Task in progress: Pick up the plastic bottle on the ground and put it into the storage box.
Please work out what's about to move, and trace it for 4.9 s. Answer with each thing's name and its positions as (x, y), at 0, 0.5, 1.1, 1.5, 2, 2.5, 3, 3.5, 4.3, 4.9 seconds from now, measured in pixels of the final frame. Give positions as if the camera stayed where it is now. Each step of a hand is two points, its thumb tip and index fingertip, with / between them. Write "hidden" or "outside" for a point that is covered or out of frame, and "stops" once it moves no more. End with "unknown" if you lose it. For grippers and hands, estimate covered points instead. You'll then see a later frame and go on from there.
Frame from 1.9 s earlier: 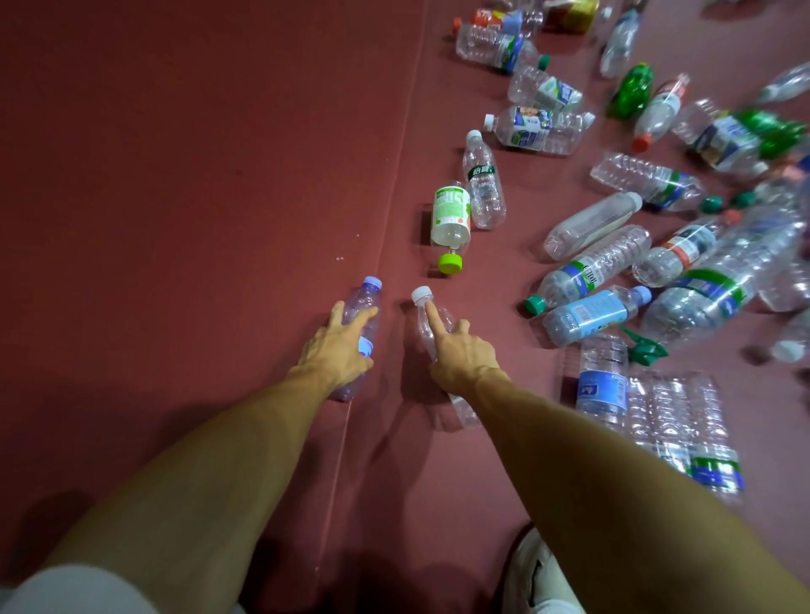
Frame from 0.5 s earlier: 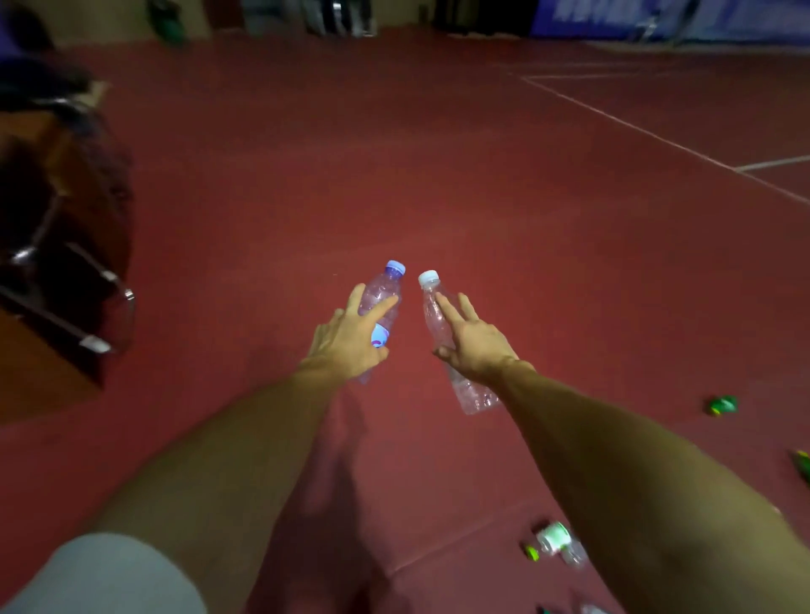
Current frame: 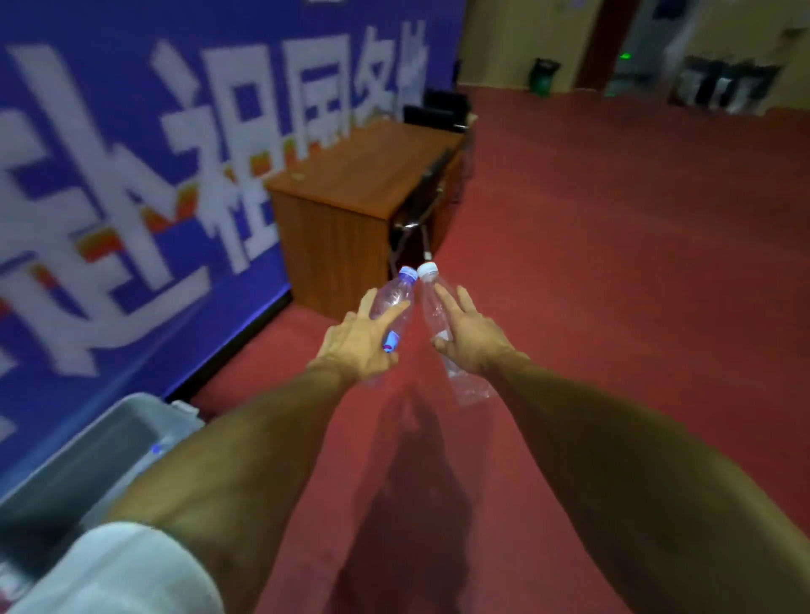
purple-tinted bottle with blue cap: (391, 317) (103, 302) outside outside outside outside hidden hidden hidden hidden
clear bottle with white cap and red-white label: (451, 335) (187, 297) (51, 331) outside outside outside hidden hidden hidden hidden
left hand: (394, 354)/(406, 298) (152, 341)/(136, 289) (15, 375)/outside outside outside outside (140, 269)/(134, 236) (352, 286)/(371, 255) outside unknown
right hand: (437, 340)/(439, 282) (179, 312)/(165, 264) (39, 348)/(12, 308) outside (5, 372)/(12, 337) (8, 351)/(18, 319) (185, 270)/(200, 240) (389, 327)/(425, 291) unknown

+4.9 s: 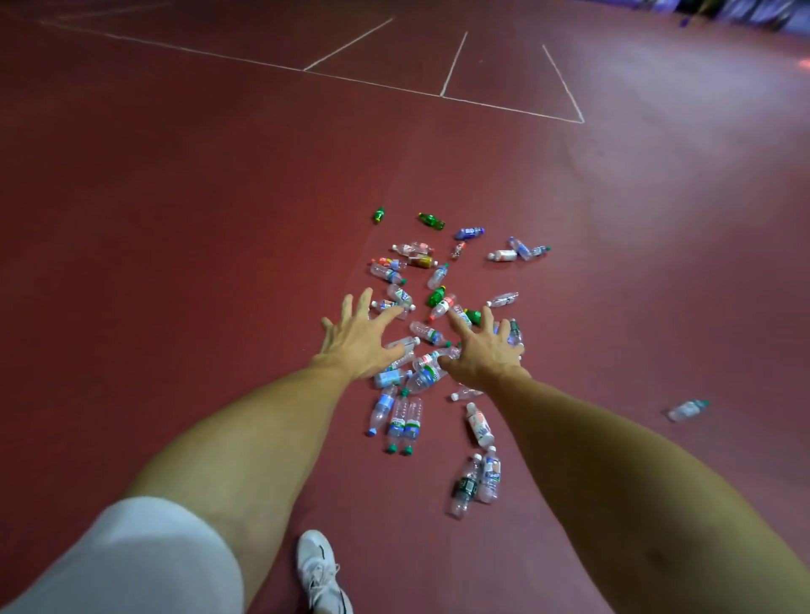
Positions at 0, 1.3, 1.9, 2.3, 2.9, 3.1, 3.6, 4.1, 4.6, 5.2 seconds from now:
clear bottle with blue label and blue cap: (382, 409) (382, 409) (382, 409) (382, 409) (384, 408) (381, 413) (377, 420) (369, 417) (365, 416) (359, 399)
left hand: (402, 343)/(400, 304) (395, 321)/(394, 299) (384, 412)/(382, 390) (383, 427)/(381, 404) (389, 426)/(389, 407) (385, 429)/(386, 412) (378, 435)/(382, 411) (369, 427)/(374, 409) (367, 427)/(371, 410) (365, 410)/(362, 391)
right hand: (439, 356)/(452, 309) (412, 323)/(415, 297) (396, 409)/(400, 386) (391, 420)/(396, 397) (397, 422)/(403, 400) (393, 421)/(400, 400) (396, 423)/(400, 402) (390, 422)/(394, 403) (386, 428)/(385, 404) (386, 412)/(382, 388)

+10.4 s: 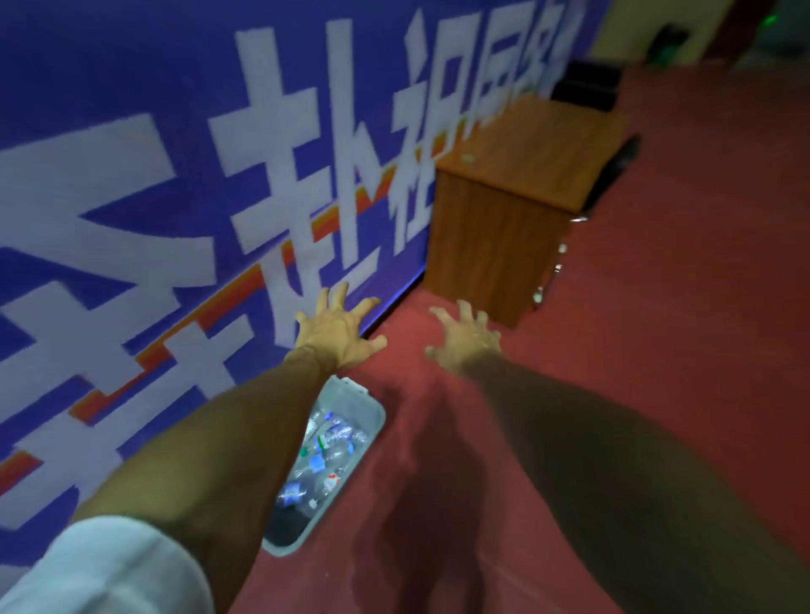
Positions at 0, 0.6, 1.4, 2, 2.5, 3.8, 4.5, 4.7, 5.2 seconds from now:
left hand: (384, 338)/(375, 295) outside unknown
right hand: (425, 348)/(433, 306) outside unknown

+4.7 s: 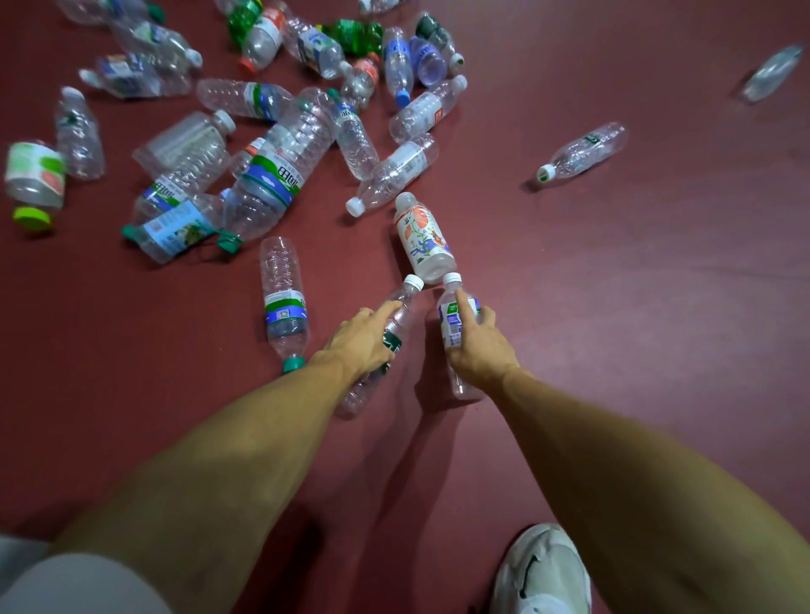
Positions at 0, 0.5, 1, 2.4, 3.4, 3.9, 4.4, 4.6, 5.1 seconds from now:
clear bottle with dark green label and white cap: (382, 346) (379, 345) (362, 189) hidden hidden hidden hidden hidden hidden
clear bottle with white cap and green-purple-white label: (461, 337) (459, 337) (509, 161) hidden hidden hidden hidden hidden hidden
left hand: (391, 356)/(398, 302) (393, 365)/(399, 297) (389, 215)/(390, 112) unknown
right hand: (452, 349)/(460, 292) (437, 349)/(458, 301) (486, 189)/(488, 105) unknown

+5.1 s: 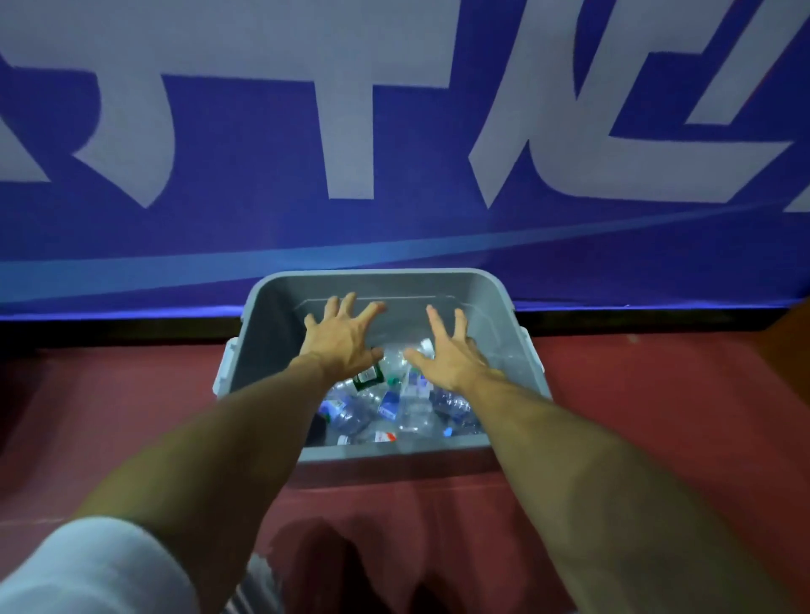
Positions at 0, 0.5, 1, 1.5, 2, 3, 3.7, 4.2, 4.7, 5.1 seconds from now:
left hand: (380, 350)/(382, 304) (422, 208)/(413, 157) unknown
right hand: (407, 350)/(431, 307) (482, 230)/(496, 187) unknown

